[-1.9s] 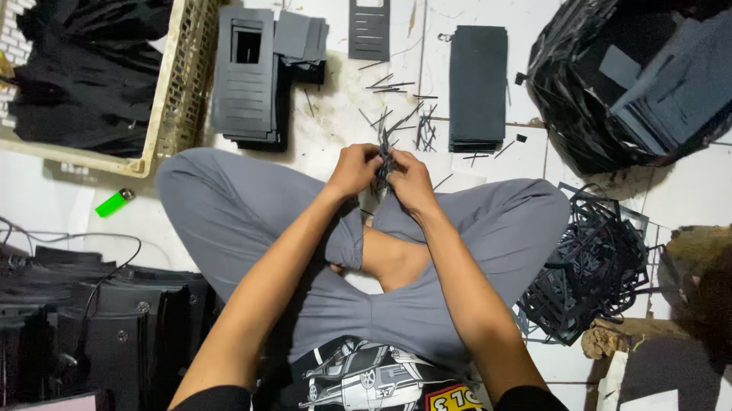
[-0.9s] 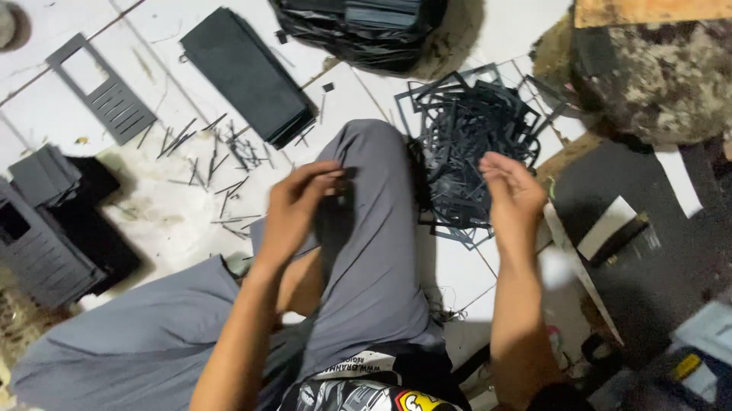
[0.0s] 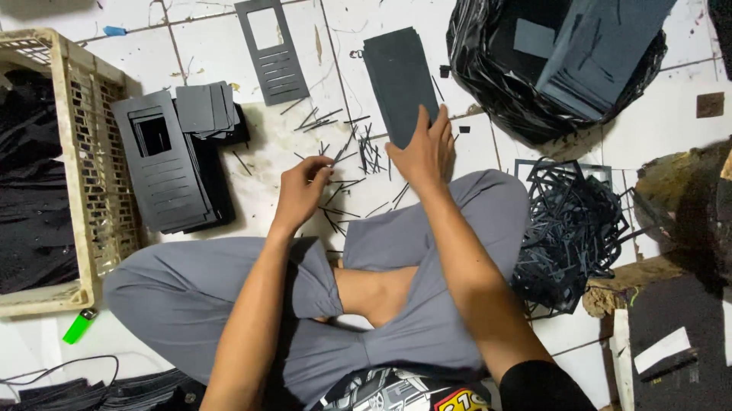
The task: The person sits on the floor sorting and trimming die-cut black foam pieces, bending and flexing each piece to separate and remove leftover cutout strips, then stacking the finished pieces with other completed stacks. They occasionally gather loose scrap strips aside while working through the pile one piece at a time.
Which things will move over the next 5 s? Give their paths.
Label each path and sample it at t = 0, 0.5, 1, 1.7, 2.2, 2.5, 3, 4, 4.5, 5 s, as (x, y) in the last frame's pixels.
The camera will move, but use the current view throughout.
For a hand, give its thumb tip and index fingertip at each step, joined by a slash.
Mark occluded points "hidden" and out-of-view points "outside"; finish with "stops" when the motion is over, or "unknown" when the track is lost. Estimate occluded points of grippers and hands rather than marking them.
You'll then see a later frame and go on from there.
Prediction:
black foam panel with window: (403, 85) (403, 85) (411, 86) (337, 175) (346, 189) (354, 158) (330, 169) (316, 160) stops
left hand: (327, 170)/(332, 163) (318, 163)/(325, 157) (319, 169)/(325, 162) (321, 168)/(326, 165) (311, 164)/(322, 169) (311, 159)/(309, 150) (280, 151)/(275, 140) (335, 180)/(327, 186) stops
right hand: (389, 145)/(424, 106) (395, 145)/(424, 117) (417, 129)/(418, 130) (328, 205)/(323, 201) (372, 165)/(370, 149) (391, 143)/(393, 128) (366, 161)/(365, 160) (346, 168)/(347, 184) (355, 172)/(358, 188) (344, 181)/(351, 192)

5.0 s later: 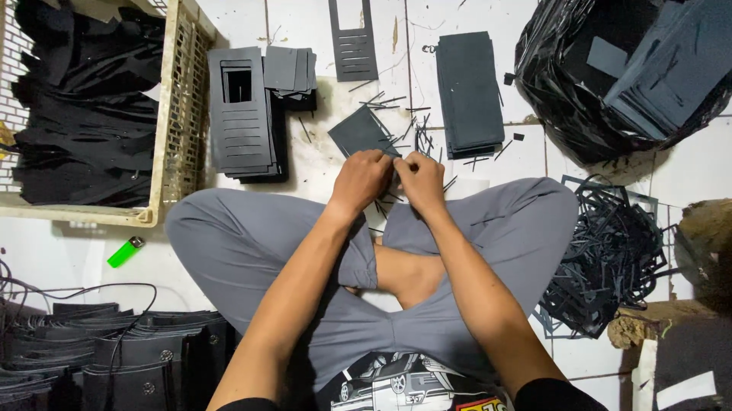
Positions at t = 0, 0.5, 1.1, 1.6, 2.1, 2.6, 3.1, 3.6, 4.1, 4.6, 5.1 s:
black foam panel with window: (366, 140) (363, 139) (370, 134) (369, 135) (361, 130) (360, 127) (361, 138) (370, 129) (394, 147) (389, 164) (379, 161)
left hand: (388, 165)/(382, 167) (393, 165)/(393, 162) (380, 137)/(381, 138) (385, 147)/(374, 162) (361, 138)/(360, 157) (348, 133)/(366, 109) (329, 135)/(361, 100) (318, 122)/(331, 114) (379, 138)/(368, 109) (398, 155)/(395, 158) (376, 132)/(381, 143)
right hand: (396, 163)/(400, 175) (402, 153)/(400, 173) (423, 141)/(413, 155) (386, 163)/(387, 180) (376, 169)/(378, 188) (421, 145)/(446, 120) (423, 128)/(391, 131) (430, 126)/(410, 120) (417, 135)/(409, 133) (402, 142)/(397, 145) (418, 139)/(413, 142)

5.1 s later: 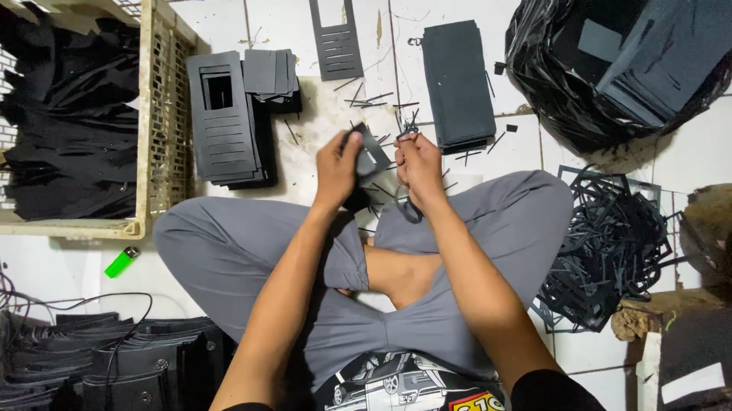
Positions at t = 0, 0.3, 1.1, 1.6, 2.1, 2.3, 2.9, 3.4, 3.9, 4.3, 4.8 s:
black foam panel with window: (364, 163) (346, 161) (343, 161) (362, 170) (367, 148) (371, 146) (360, 144) (347, 161) (335, 164) stops
thin black foam border strip: (406, 201) (397, 199) (704, 231) hidden hidden hidden hidden hidden hidden hidden hidden
small black foam rectangle: hidden hidden hidden hidden (362, 136) (368, 138) (383, 114) (265, 61) (274, 68) hidden hidden
left hand: (358, 135)/(364, 145) (326, 126)/(334, 127) (327, 130)/(328, 136) (343, 145)/(345, 149) (352, 136)/(350, 130) (356, 134)/(360, 136) (338, 129)/(355, 134) (340, 135)/(329, 120) (320, 143)/(302, 124) (319, 137)/(296, 125) (320, 131)/(298, 126)
right hand: (403, 139)/(399, 141) (392, 150)/(387, 157) outside (577, 235)/(580, 224) (376, 141)/(377, 151) (374, 141)/(374, 138) (386, 117)/(384, 122) (271, 60)/(292, 50) (243, 66)/(294, 77) (255, 66)/(305, 80) (260, 56)/(281, 79)

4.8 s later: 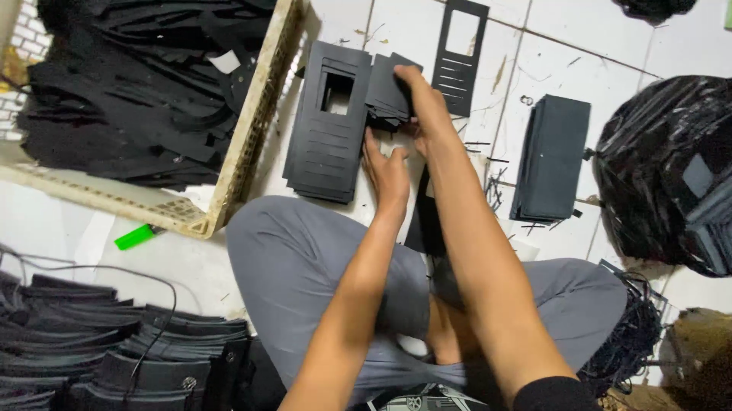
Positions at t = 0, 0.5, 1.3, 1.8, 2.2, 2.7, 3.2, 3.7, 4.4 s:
stack of small foam rectangles: (392, 90) (393, 89) (391, 93) (415, 101) (418, 111) (393, 124) (392, 132) (404, 139) (402, 142)
left hand: (400, 152)/(371, 131) (397, 157)/(368, 128) (364, 119)/(375, 115) (397, 128)/(414, 123) (356, 144)/(368, 122) (361, 145)/(358, 127) (370, 146)/(363, 119) (375, 129)/(387, 98) (381, 139)/(386, 106)
right hand: (403, 70)/(393, 88) (399, 69)/(391, 94) (392, 78)/(388, 91) (413, 97)/(412, 90) (406, 149)/(427, 74) (376, 165)/(402, 81) (397, 165)/(386, 86) (401, 173)/(437, 100) (384, 174)/(434, 106)

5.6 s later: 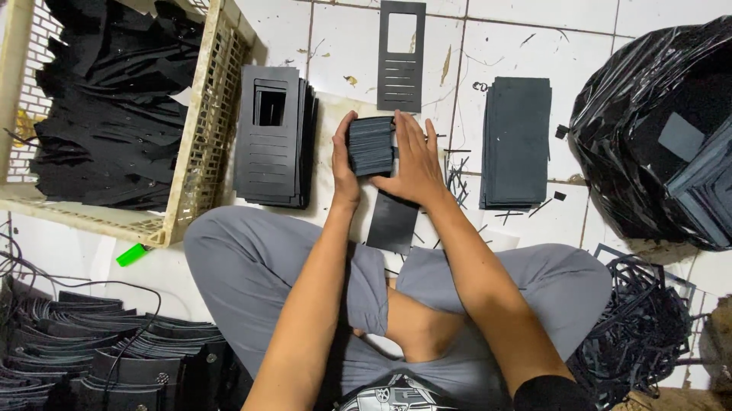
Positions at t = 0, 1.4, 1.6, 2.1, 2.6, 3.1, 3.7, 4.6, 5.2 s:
stack of small foam rectangles: (372, 146) (375, 148) (391, 140) (376, 145) (375, 148) (376, 146) (378, 68) (299, 21) (290, 15)
left hand: (332, 138)/(352, 111) (341, 139)/(348, 116) (390, 158)/(359, 116) (373, 156)/(359, 112) (345, 144)/(350, 117) (337, 140)/(348, 115) (356, 127)/(360, 115) (395, 135)/(400, 125) (379, 151)/(382, 140)
right hand: (374, 179)/(395, 111) (367, 183)/(390, 123) (384, 173)/(395, 121) (379, 183)/(395, 122) (377, 180)/(389, 110) (370, 181)/(386, 120) (373, 93)/(386, 45) (308, 27)/outside (417, 168)/(415, 164)

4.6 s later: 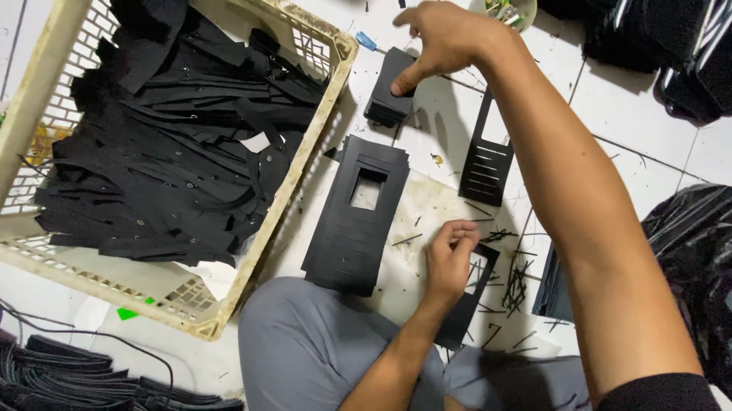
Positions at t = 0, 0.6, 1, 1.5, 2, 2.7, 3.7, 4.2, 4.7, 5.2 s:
black foam panel with window: (469, 295) (460, 311) (459, 292) stops
stack of slotted foam panels: (356, 215) (356, 215) (356, 215) (351, 209) (365, 227) (450, 115) (451, 99) stops
single slotted foam panel with window: (492, 144) (492, 144) (492, 144) (492, 144) (492, 144) (492, 144) (492, 144) (502, 126) (519, 135) (519, 135)
left hand: (471, 240)/(475, 229) (479, 281)/(490, 276) (339, 180)/(313, 168) (342, 163)/(321, 165) (348, 176)/(328, 174) (406, 148)/(392, 138) (403, 161)/(387, 141) (396, 177)/(396, 164) (382, 150)/(391, 158) (387, 172)/(394, 179)
right hand: (401, 99)/(400, 22) (485, 279)/(480, 271) (418, 249)/(420, 216) (369, 204)/(394, 190) (368, 216)/(391, 193) (463, 101)/(453, 95) (483, 160)/(516, 153) (486, 150)/(491, 151) (495, 218)/(510, 197) (475, 303)/(481, 284)

